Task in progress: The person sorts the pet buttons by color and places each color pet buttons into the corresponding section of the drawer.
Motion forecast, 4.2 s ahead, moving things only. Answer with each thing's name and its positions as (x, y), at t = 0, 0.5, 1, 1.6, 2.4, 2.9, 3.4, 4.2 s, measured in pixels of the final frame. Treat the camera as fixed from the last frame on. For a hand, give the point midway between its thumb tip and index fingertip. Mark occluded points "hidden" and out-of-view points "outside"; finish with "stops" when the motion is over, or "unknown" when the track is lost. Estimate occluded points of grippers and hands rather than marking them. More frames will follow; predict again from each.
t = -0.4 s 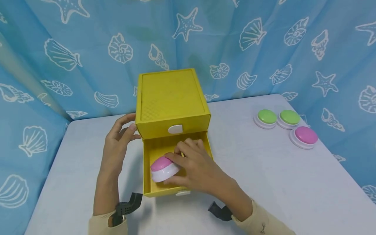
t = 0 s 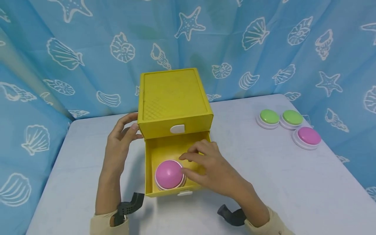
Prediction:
pink pet button: (308, 138) (308, 138) (308, 138) (311, 135) (251, 135) (218, 154) (199, 170) (199, 168)
right hand: (185, 166) (252, 122) (306, 128) (309, 135) (251, 135) (221, 153) (209, 159) (197, 193)

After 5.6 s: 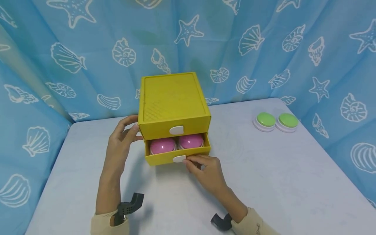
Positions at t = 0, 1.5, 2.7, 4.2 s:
yellow drawer with white handle: (177, 152) (177, 143) stops
yellow drawer with white handle: hidden (178, 153) (180, 170) (181, 178)
right hand: (188, 160) (186, 157) (191, 187) (267, 131)

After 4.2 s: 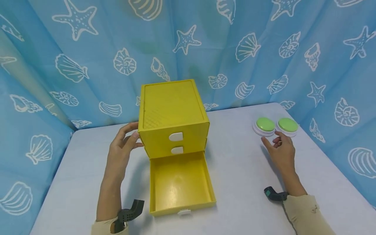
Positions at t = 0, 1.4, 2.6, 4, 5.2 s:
green pet button: (264, 127) (245, 140) (185, 181) (170, 195) (170, 195)
right hand: (266, 135) (249, 143) (191, 182) (197, 172) (291, 129)

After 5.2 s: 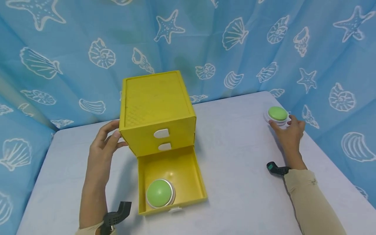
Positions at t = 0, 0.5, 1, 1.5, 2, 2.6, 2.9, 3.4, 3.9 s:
green pet button: (277, 116) (277, 115) (269, 120) (251, 132) (234, 143) (215, 157) (199, 167) (179, 181) (173, 173)
right hand: (280, 118) (277, 117) (269, 123) (254, 134) (238, 146) (221, 159) (208, 169) (192, 177) (194, 191)

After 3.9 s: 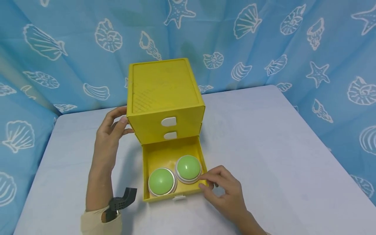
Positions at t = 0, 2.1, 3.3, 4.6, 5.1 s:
yellow drawer with white handle: (175, 170) (173, 163) (173, 159) (172, 153) (171, 150)
right hand: (202, 181) (185, 181) (185, 172) (183, 161) (182, 157)

